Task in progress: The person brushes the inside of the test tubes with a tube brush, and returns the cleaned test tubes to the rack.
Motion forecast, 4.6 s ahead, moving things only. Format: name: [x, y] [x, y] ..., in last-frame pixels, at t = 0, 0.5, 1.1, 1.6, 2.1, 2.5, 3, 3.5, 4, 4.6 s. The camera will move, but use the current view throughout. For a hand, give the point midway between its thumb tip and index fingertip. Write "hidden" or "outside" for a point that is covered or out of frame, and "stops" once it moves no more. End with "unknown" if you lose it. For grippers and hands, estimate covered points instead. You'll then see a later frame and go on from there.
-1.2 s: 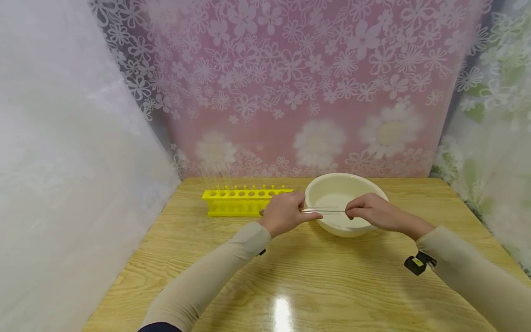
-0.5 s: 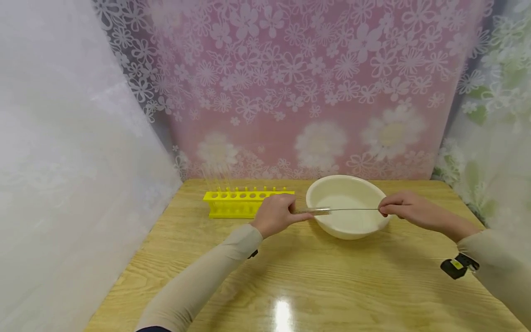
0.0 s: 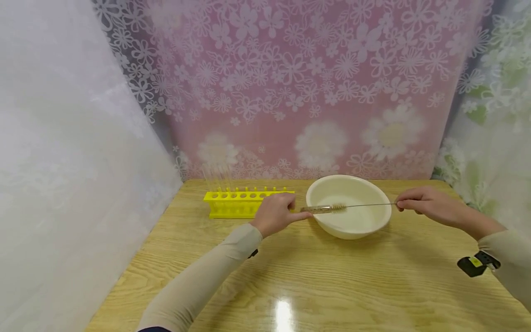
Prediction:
wire-handled tube brush: [353, 206] [350, 205] [314, 214] [321, 216] [346, 208] [339, 206] [334, 208] [310, 216] [331, 211] [354, 206]
left hand: [306, 215] [307, 214] [319, 218] [316, 219] [307, 215] [305, 215] [304, 217] [316, 219] [305, 219] [301, 215]
right hand: [400, 204] [396, 203] [355, 216] [365, 216] [393, 205] [386, 203] [379, 206] [351, 218] [369, 213] [404, 205]

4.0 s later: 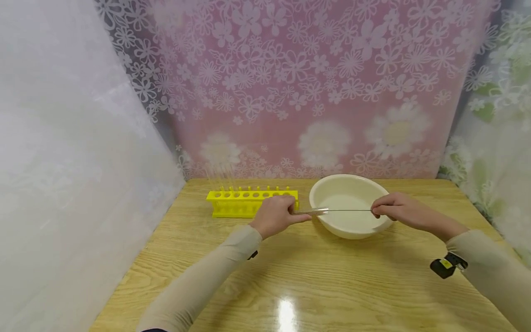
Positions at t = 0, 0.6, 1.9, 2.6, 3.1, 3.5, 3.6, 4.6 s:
clear glass test tube: [295, 213] [296, 211] [292, 203] [296, 200] [289, 197] [279, 181] [272, 176] [235, 169]
wire-handled tube brush: [334, 211] [358, 206] [387, 194] [386, 195] [386, 195] [385, 197] stops
left hand: [308, 219] [304, 215] [310, 205] [314, 201] [310, 201] [289, 183] [285, 180] [249, 168]
right hand: [374, 213] [409, 205] [441, 191] [438, 192] [438, 193] [436, 194] stops

